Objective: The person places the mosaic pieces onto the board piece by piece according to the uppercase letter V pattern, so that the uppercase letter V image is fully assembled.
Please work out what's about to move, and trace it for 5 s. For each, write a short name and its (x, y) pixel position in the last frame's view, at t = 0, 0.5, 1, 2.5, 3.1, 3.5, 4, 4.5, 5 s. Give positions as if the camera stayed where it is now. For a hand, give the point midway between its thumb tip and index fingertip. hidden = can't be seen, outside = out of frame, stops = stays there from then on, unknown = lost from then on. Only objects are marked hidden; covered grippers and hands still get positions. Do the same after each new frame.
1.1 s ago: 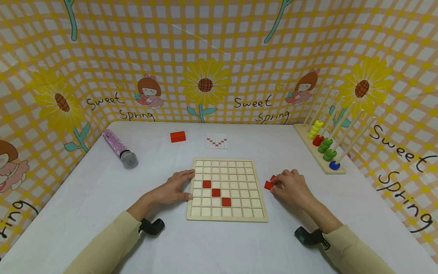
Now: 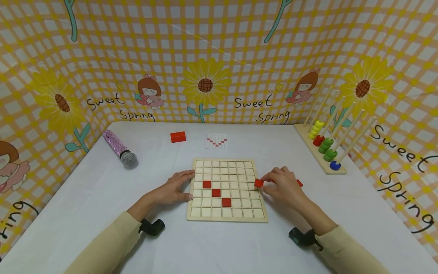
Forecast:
red square mosaic tile: (259, 183) (249, 182) (239, 181) (212, 178) (209, 176) (204, 175) (202, 176) stops
right hand: (274, 183) (264, 183) (254, 181) (227, 178) (224, 176) (220, 175) (216, 176) stops

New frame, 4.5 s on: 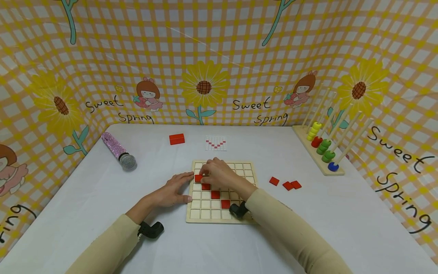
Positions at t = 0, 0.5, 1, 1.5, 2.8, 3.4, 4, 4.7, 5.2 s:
right hand: (212, 178) (212, 178) (212, 179) (212, 178) (230, 175) (247, 178) (262, 179) (274, 179) (282, 179)

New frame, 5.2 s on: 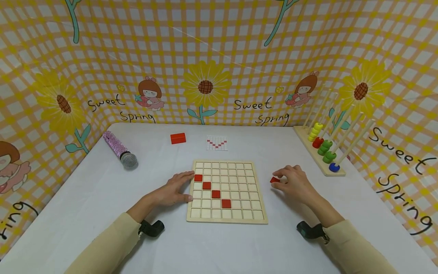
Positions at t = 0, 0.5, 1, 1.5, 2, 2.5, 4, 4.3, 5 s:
red square mosaic tile: (274, 180) (275, 181) (274, 180) (272, 180) (263, 182) (255, 187) (236, 194) stops
right hand: (283, 179) (288, 181) (289, 181) (285, 181) (278, 183) (269, 187) (250, 193) stops

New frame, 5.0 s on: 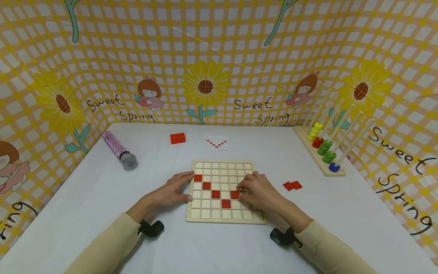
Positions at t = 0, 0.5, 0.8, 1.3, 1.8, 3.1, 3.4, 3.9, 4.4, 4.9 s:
red square mosaic tile: (289, 186) (289, 186) (289, 186) (289, 186) (289, 186) (290, 187) (290, 187) (282, 186) (269, 188) (258, 189)
right hand: (249, 193) (264, 185) (273, 183) (286, 183) (294, 186) (302, 187) (301, 187) (294, 186) (282, 189) (272, 189)

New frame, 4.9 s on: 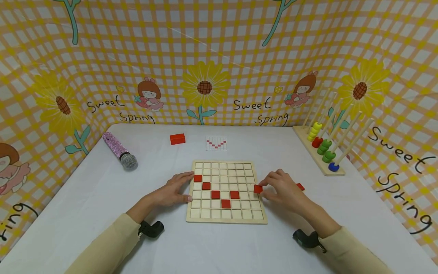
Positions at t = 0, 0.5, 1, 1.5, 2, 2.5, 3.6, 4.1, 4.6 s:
red square mosaic tile: (258, 189) (249, 188) (245, 186) stops
right hand: (271, 189) (263, 188) (258, 186) (257, 186) (256, 186) (256, 186) (276, 183) (288, 184) (300, 187)

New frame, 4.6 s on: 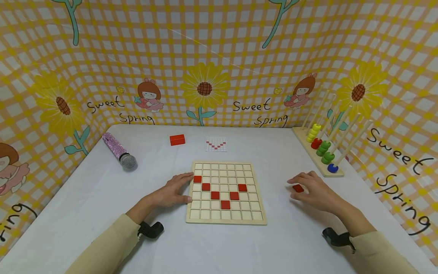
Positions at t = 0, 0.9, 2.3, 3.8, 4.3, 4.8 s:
red square mosaic tile: (298, 188) (298, 188) (296, 189) (263, 186) (257, 183) (253, 181)
right hand: (299, 188) (307, 189) (309, 190) (276, 187) (271, 183) (266, 181)

